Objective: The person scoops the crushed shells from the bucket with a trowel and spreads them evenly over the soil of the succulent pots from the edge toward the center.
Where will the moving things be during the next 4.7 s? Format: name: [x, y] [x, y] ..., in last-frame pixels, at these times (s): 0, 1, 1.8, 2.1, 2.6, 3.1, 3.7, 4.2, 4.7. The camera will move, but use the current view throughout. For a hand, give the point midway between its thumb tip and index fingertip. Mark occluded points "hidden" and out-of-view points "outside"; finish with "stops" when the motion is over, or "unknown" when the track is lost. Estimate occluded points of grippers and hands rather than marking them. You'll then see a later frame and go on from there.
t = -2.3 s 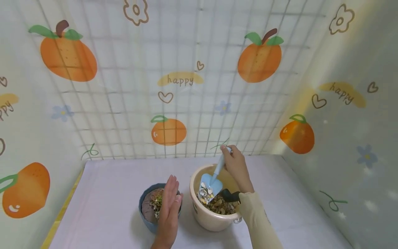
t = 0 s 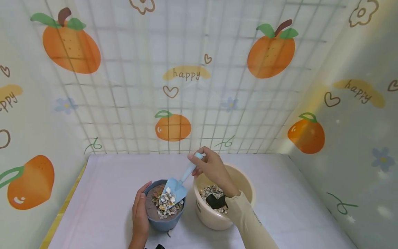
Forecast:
light blue plastic trowel: [178, 185] [174, 185] [174, 185] [173, 184] [170, 184] [173, 177] [201, 160] [221, 171] [222, 179]
left hand: [162, 183] [160, 186] [161, 184] [160, 185] [159, 187] [159, 188] [168, 189] [208, 193] [217, 188]
right hand: [204, 156] [202, 160] [202, 161] [202, 161] [202, 161] [206, 155] [237, 137] [246, 141] [231, 154]

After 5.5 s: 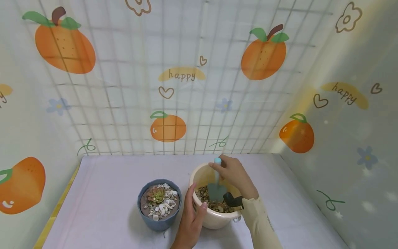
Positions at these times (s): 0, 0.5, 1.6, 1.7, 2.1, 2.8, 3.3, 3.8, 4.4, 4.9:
light blue plastic trowel: [216, 185] [215, 190] [215, 189] [215, 188] [217, 185] [218, 178] [201, 169] [182, 169] [174, 175] [169, 176]
right hand: [225, 165] [224, 170] [229, 154] [230, 152] [237, 150] [240, 144] [226, 136] [207, 137] [198, 144] [193, 147]

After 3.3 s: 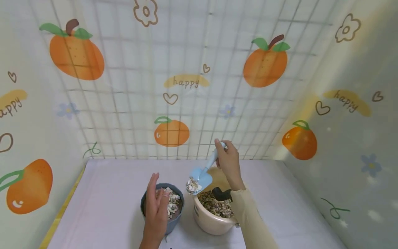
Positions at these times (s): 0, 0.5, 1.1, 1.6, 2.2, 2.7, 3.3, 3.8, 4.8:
light blue plastic trowel: [203, 174] [185, 173] [177, 178] [172, 179] [172, 178] [171, 179] [171, 180] [173, 180] [177, 177]
left hand: [176, 177] [156, 178] [160, 187] stops
right hand: [228, 141] [209, 142] [201, 148] [195, 151] [196, 153] [196, 155] [197, 155] [199, 153] [204, 151]

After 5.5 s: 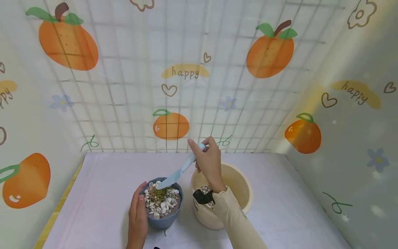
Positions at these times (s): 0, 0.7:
light blue plastic trowel: [178, 172] [211, 164]
left hand: [159, 184] [173, 176]
right hand: [208, 145] [247, 140]

